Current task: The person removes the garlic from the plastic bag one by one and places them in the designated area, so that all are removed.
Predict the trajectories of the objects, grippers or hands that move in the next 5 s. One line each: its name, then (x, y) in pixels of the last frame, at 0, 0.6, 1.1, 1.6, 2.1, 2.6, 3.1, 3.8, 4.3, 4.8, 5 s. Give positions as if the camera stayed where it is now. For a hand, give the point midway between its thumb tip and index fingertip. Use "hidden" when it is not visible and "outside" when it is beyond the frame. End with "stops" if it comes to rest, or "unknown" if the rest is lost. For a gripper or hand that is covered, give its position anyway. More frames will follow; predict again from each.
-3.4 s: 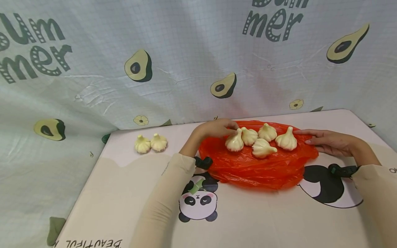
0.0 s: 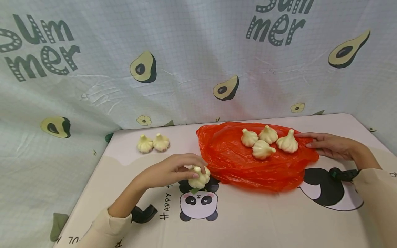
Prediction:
white garlic bulb: (198, 178) (190, 178) (185, 174) (183, 168) (182, 161) (180, 154) (179, 147) (178, 144) (177, 143) stops
left hand: (200, 175) (191, 176) (187, 172) (184, 165) (182, 158) (181, 150) (180, 143) (179, 139) (178, 138) stops

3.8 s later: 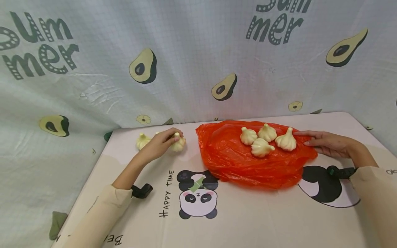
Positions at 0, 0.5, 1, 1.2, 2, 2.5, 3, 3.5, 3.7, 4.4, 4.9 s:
left hand: (178, 138) (178, 137) (176, 134) (176, 134) (176, 133) (176, 133) (176, 133) (177, 128) (181, 128) (201, 130) (203, 133)

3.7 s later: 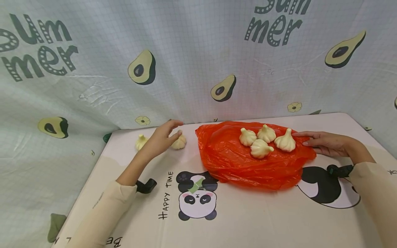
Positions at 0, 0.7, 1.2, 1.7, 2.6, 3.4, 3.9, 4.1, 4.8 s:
left hand: (180, 129) (200, 131) (203, 134) (214, 134) (248, 142) (259, 142) (263, 145) (263, 145) (262, 151)

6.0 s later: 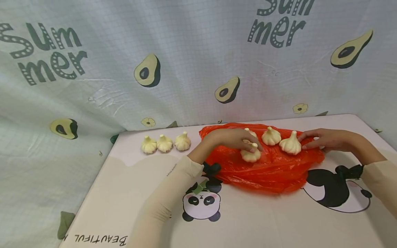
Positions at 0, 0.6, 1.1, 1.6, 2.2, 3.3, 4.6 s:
white garlic bulb: (251, 153) (242, 156) (232, 159) (221, 154) (213, 158) (185, 169) (155, 168)
left hand: (255, 153) (246, 156) (235, 159) (223, 155) (213, 159) (185, 169) (154, 165)

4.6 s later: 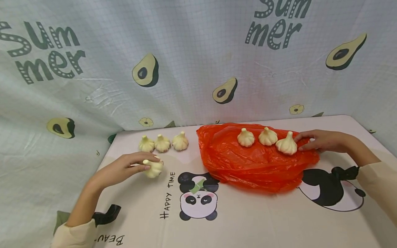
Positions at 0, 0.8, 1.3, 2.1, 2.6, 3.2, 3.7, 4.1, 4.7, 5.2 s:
white garlic bulb: (153, 167) (145, 164) (143, 163) (142, 162) (141, 160) (136, 160) stops
left hand: (152, 165) (144, 160) (142, 159) (143, 159) (142, 157) (139, 148) (151, 149) (166, 150) (184, 151) (207, 150)

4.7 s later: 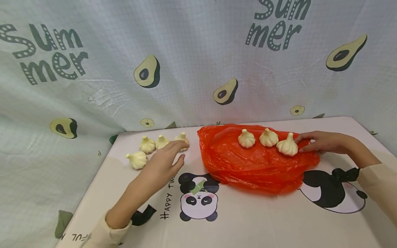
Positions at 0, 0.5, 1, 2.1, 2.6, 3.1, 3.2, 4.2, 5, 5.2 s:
left hand: (184, 151) (207, 150) (227, 141) (246, 132) (248, 136) (250, 138) (250, 138) (252, 142) (252, 138) (250, 139)

